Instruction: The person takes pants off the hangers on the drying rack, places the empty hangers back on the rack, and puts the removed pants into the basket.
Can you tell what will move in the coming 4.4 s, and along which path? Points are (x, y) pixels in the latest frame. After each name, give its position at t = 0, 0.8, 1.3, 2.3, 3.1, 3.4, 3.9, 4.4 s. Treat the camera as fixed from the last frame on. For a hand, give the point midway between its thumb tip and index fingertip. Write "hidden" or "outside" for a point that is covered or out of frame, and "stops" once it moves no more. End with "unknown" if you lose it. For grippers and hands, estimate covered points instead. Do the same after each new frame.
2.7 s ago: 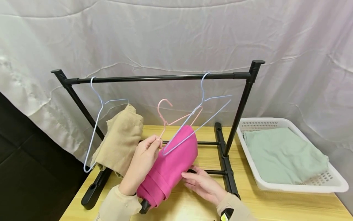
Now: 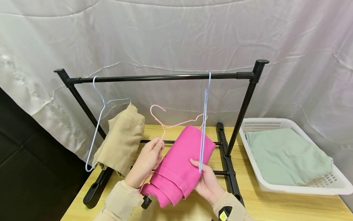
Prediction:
pink pants: (182, 166) (186, 166) (188, 165) (193, 167) (194, 169) stops
pink hanger: (167, 131) (166, 134) (166, 135) (161, 138) (160, 138) (158, 137) stops
left hand: (164, 145) (162, 147) (162, 150) (156, 148) (155, 147) stops
right hand: (190, 158) (196, 157) (198, 157) (205, 160) (209, 164) (208, 166) (210, 168) (210, 170)

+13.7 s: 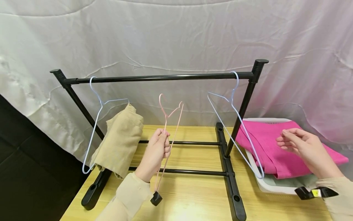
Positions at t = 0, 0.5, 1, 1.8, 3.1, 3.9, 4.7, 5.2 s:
pink hanger: (168, 131) (174, 122) (178, 118) (181, 108) (185, 118) (185, 122) stops
left hand: (169, 133) (175, 123) (179, 121) (182, 112) (186, 120) (174, 121) (120, 109) (98, 119)
right hand: (283, 134) (257, 124) (244, 115) stops

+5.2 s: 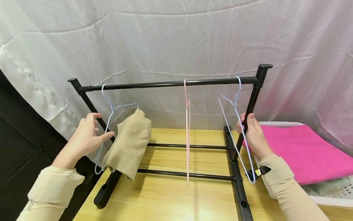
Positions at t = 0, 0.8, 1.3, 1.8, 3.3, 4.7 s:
beige pants: (130, 144) (130, 145) (134, 137) (146, 142) (165, 173) (185, 170)
light blue hanger: (113, 121) (112, 121) (117, 113) (124, 116) (154, 141) (169, 140)
left hand: (108, 123) (112, 127) (116, 120) (125, 124) (151, 156) (167, 155)
right hand: (247, 118) (247, 117) (247, 118) (247, 117) (235, 158) (197, 169)

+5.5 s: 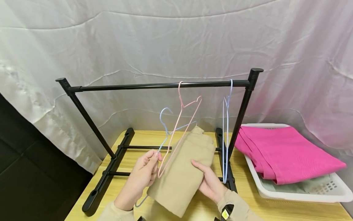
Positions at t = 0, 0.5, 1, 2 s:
beige pants: (183, 171) (185, 171) (186, 173) (184, 178)
light blue hanger: (166, 141) (158, 145) (156, 151) (147, 152)
left hand: (162, 157) (154, 156) (150, 161) (142, 159)
right hand: (192, 159) (193, 157) (197, 157) (204, 164)

